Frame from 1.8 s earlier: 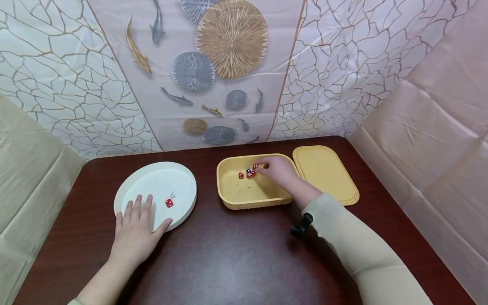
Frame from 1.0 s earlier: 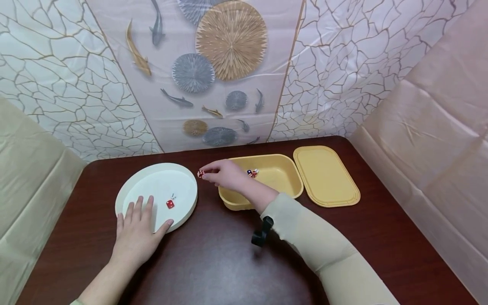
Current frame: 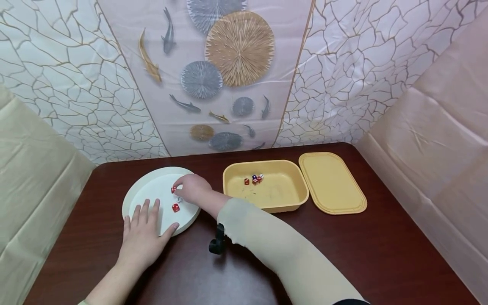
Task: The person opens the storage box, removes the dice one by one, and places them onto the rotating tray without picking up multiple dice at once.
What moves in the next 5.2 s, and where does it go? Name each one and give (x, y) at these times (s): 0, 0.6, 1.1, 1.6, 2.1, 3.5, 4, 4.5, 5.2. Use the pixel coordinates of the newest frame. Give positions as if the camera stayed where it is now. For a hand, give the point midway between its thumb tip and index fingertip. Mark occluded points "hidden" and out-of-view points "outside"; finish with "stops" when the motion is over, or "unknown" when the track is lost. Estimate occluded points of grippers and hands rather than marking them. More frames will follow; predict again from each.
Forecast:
right hand: (181, 190) (183, 191) (181, 187) (188, 177) (227, 172) (270, 175) (266, 176) (267, 177) (269, 179)

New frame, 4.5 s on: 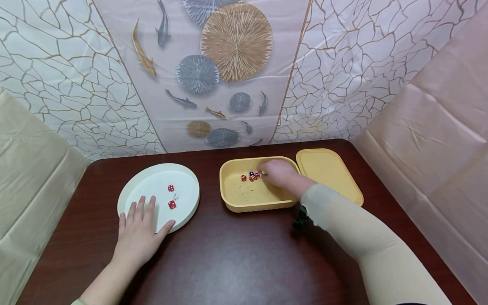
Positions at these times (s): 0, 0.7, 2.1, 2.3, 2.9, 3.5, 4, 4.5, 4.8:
white die: (259, 175) (262, 175) (228, 172) (217, 175) (189, 187) (177, 200) (180, 208) stops
right hand: (265, 174) (267, 176) (233, 174) (222, 176) (195, 188) (183, 201) (188, 208) (186, 205) (189, 198)

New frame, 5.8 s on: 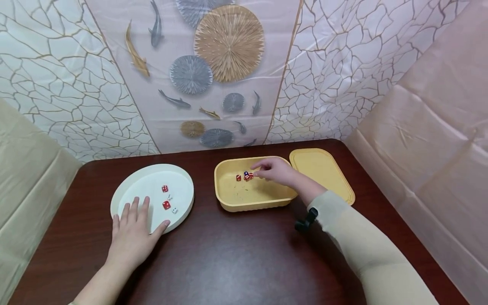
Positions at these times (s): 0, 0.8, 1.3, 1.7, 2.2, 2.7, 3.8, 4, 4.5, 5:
red die: (251, 175) (251, 175) (251, 175) (251, 175) (251, 175) (254, 173) (216, 169) (203, 169) (183, 175) (173, 182)
right hand: (257, 171) (260, 172) (257, 174) (255, 174) (255, 175) (257, 173) (221, 170) (208, 171) (189, 176) (179, 183)

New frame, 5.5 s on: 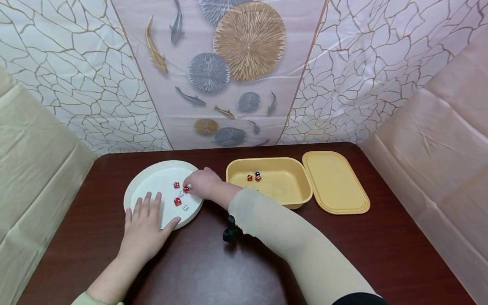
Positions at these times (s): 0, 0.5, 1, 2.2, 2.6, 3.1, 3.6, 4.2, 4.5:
right hand: (192, 188) (192, 189) (191, 182) (257, 168) (263, 173) (264, 178) (264, 181) (264, 177) (264, 175)

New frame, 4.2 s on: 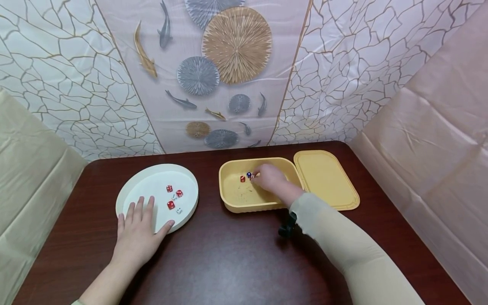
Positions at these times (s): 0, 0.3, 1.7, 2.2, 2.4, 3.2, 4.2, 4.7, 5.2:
red die: (254, 176) (254, 174) (209, 166) (186, 167) (181, 170) (175, 183) stops
right hand: (256, 178) (256, 176) (213, 168) (191, 169) (185, 172) (183, 184) (181, 180) (197, 173) (244, 169)

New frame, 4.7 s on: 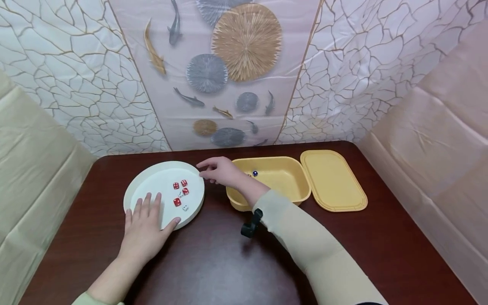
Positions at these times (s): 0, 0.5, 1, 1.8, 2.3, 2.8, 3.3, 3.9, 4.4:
blue die: (255, 173) (255, 173) (255, 173) (255, 173) (256, 174) (257, 174) (256, 171) (234, 167) (201, 169)
right hand: (204, 171) (250, 167) (266, 170) (260, 173) (260, 175) (260, 175) (259, 171) (237, 167) (206, 170)

